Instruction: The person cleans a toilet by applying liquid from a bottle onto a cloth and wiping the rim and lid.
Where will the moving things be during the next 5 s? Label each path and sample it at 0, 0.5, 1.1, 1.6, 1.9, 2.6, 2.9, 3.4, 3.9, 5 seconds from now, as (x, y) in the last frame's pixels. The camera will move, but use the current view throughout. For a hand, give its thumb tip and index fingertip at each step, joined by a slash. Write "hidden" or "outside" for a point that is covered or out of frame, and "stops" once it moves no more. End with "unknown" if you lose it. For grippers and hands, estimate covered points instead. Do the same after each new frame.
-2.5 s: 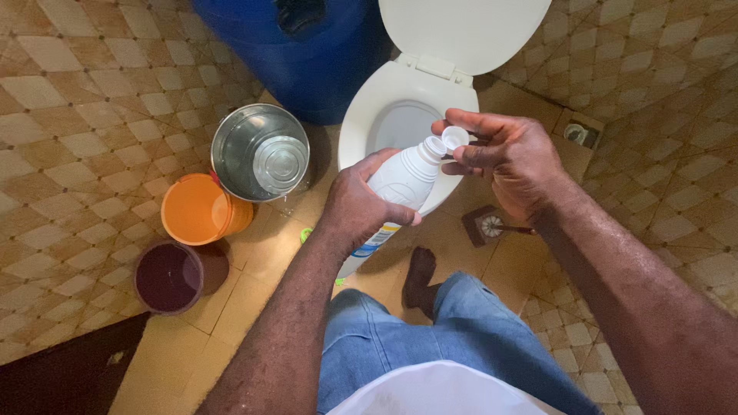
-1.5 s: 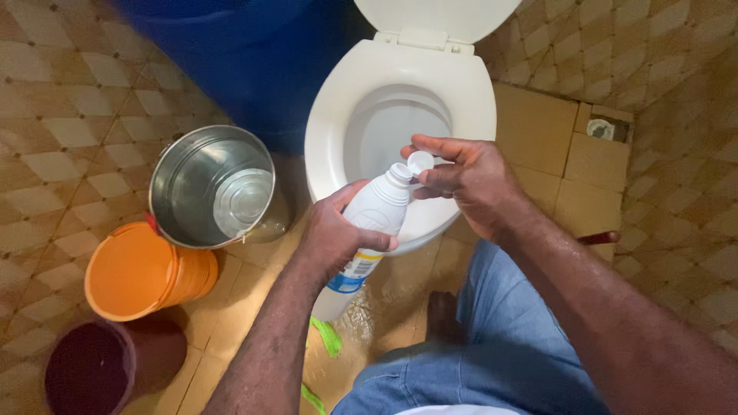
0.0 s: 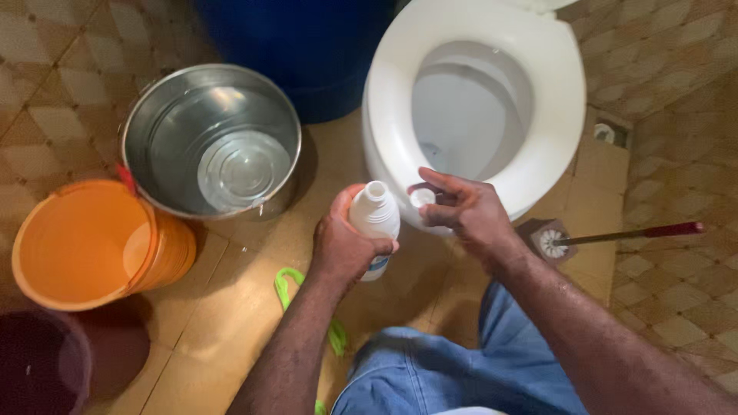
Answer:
white plastic bottle with blue label: (375, 226) (356, 233) (355, 253) (354, 252) (353, 253) (339, 300) stops
small white bottle cap: (422, 199) (396, 209) (373, 244) (371, 243) (372, 243) (378, 246) (381, 243) (391, 235) (392, 220) (381, 181)
green mesh cloth: (302, 302) (302, 302) (302, 302) (302, 302) (302, 302) (307, 286) (306, 288) (296, 279) (272, 213) (366, 192)
left hand: (395, 248)/(368, 190) (371, 251)/(341, 206) (367, 263)/(336, 233) (359, 264)/(336, 232) (358, 270)/(330, 238) (330, 292)/(313, 283) (331, 302)/(303, 296) (285, 279)/(277, 272) (262, 220)/(246, 211) (337, 176)/(346, 149)
right hand: (424, 213)/(423, 173) (394, 225)/(394, 185) (372, 254)/(368, 221) (372, 252)/(369, 222) (371, 251)/(372, 223) (377, 251)/(376, 230) (380, 248)/(380, 226) (392, 239)/(393, 219) (394, 221)/(393, 191) (387, 185)/(370, 141)

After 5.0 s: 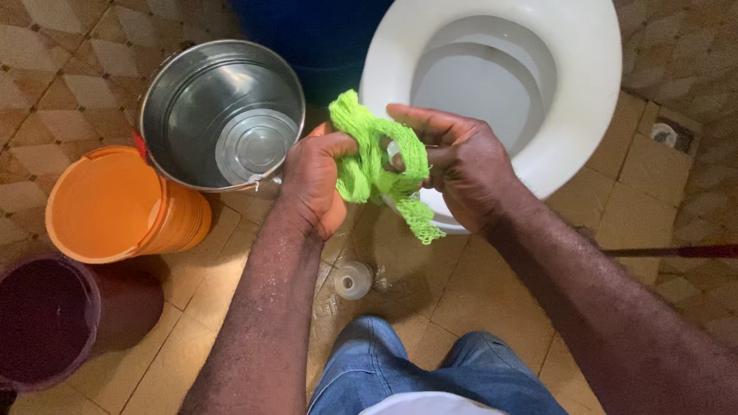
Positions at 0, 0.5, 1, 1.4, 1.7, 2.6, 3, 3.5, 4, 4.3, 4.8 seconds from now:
white plastic bottle with blue label: (352, 280) (352, 280) (352, 280) (352, 280) (352, 280) (352, 280) (352, 280) (352, 280) (353, 267) (348, 266) (329, 206)
small white bottle cap: (395, 152) (492, 151) (579, 150) (644, 149) (639, 159) (548, 143) (407, 193) (376, 247) (378, 259) (374, 255) (403, 177)
green mesh cloth: (378, 161) (428, 144) (507, 144) (591, 131) (603, 133) (536, 173) stops
left hand: (353, 146)/(366, 120) (386, 126)/(397, 118) (468, 152)/(453, 137) (541, 146)/(534, 123) (562, 155)/(538, 112) (455, 131)/(446, 113) (312, 172)/(326, 167) (354, 278)/(327, 233) (362, 282)/(342, 246) (355, 275)/(332, 246) (358, 196)/(342, 139)
right hand: (400, 156)/(389, 112) (469, 125)/(447, 115) (533, 129)/(538, 103) (623, 150)/(657, 116) (618, 156)/(645, 130) (539, 149)/(565, 107) (394, 206)/(400, 159) (372, 260)/(369, 226) (374, 272)/(372, 253) (367, 266)/(365, 235) (392, 182)/(396, 133)

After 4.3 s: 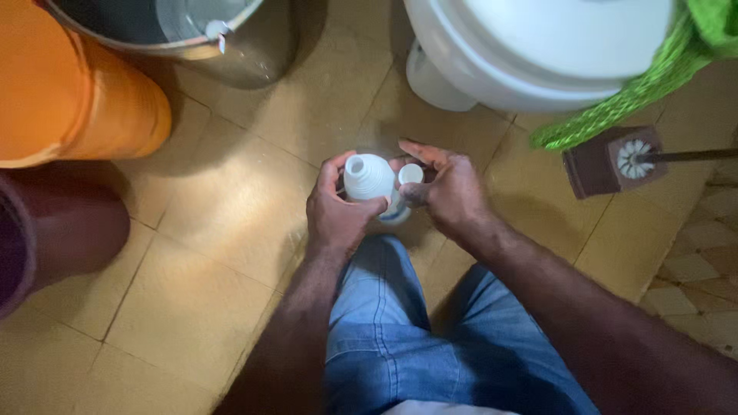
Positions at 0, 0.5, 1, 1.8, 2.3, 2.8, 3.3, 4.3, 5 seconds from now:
white plastic bottle with blue label: (374, 187) (417, 74) outside outside outside outside outside outside outside
small white bottle cap: (411, 175) (593, 18) outside outside outside outside outside outside outside
left hand: (383, 202)/(352, 157) (526, 45)/outside unknown
right hand: (400, 189)/(399, 145) (585, 20)/outside outside outside outside outside outside outside outside

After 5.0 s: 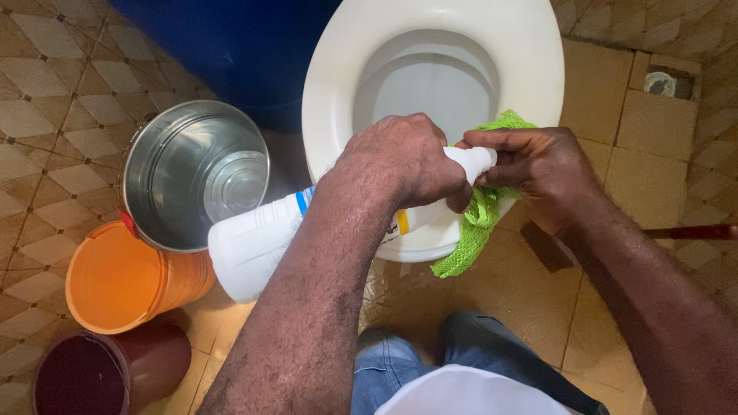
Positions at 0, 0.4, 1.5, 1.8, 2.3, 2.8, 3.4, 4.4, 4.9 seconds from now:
white plastic bottle with blue label: (361, 209) (364, 209) (365, 201) (357, 208) (374, 234) (368, 229) (378, 234) (337, 216) (368, 208)
small white bottle cap: (491, 157) (492, 152) (475, 182) (470, 190) (458, 168) (443, 142) hidden hidden hidden
green mesh cloth: (485, 201) (485, 201) (449, 203) (432, 202) (427, 210) (417, 242) (428, 226) (458, 167) (467, 181)
left hand: (452, 214)/(437, 175) (455, 212)/(442, 170) (396, 159)/(372, 115) (383, 164)/(367, 121) (373, 194)/(396, 145) (382, 197)/(394, 144) (413, 203)/(409, 160) (411, 217)/(394, 161) (421, 203)/(416, 142)
right hand: (482, 178)/(465, 144) (484, 172)/(469, 138) (435, 208)/(434, 187) (448, 197)/(447, 167) (436, 134)/(419, 98) (411, 125)/(406, 110) (429, 144)/(406, 140) (475, 109)/(456, 98) (475, 116)/(454, 112)

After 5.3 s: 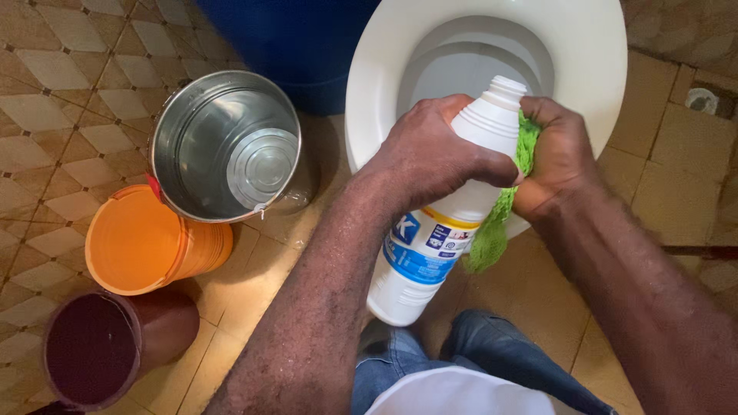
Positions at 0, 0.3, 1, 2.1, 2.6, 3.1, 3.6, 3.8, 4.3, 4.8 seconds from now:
white plastic bottle with blue label: (447, 205) (444, 193) (399, 212) (377, 215) (373, 215) (365, 213) (355, 216) (352, 217) (356, 221) (380, 207)
green mesh cloth: (505, 196) (488, 216) (514, 152) (508, 165) (506, 164) (499, 165) (493, 167) (491, 168) (476, 185) (486, 181)
left hand: (504, 183)/(488, 136) (502, 166)/(483, 121) (484, 222)/(472, 164) (464, 233)/(462, 179) (462, 237)/(461, 183) (459, 236)/(448, 189) (452, 238)/(439, 194) (452, 238)/(436, 184) (453, 232)/(438, 189) (471, 198)/(443, 148)
right hand: (516, 104)/(487, 99) (499, 115)/(461, 114) (528, 109)/(517, 81) (523, 119)/(506, 95) (518, 120)/(499, 94) (508, 124)/(490, 96) (501, 129)/(481, 103) (496, 132)/(476, 103) (476, 137)/(453, 126) (479, 128)/(455, 106)

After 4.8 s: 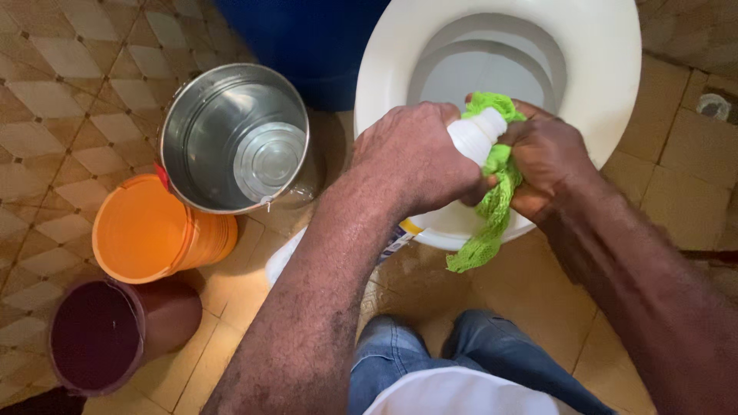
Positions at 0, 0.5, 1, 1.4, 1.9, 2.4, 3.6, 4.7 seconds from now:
white plastic bottle with blue label: (386, 202) (353, 225) (363, 226) (359, 209) (340, 247) (367, 279) hidden (383, 305)
green mesh cloth: (496, 179) (484, 177) (482, 188) (473, 182) (433, 196) (441, 204) (412, 269) (345, 298)
left hand: (480, 195)/(453, 143) (457, 232)/(440, 188) (458, 224)/(446, 177) (412, 187)/(382, 119) (362, 238)/(330, 209) (386, 277)/(357, 257) (428, 257)/(401, 224) (311, 275)/(322, 272)
right hand: (491, 124)/(467, 101) (483, 118)/(466, 112) (480, 126)/(461, 120) (478, 111)/(459, 114) (435, 147)/(415, 143) (437, 179)/(423, 165) (420, 241)/(408, 232) (406, 274)/(397, 250)

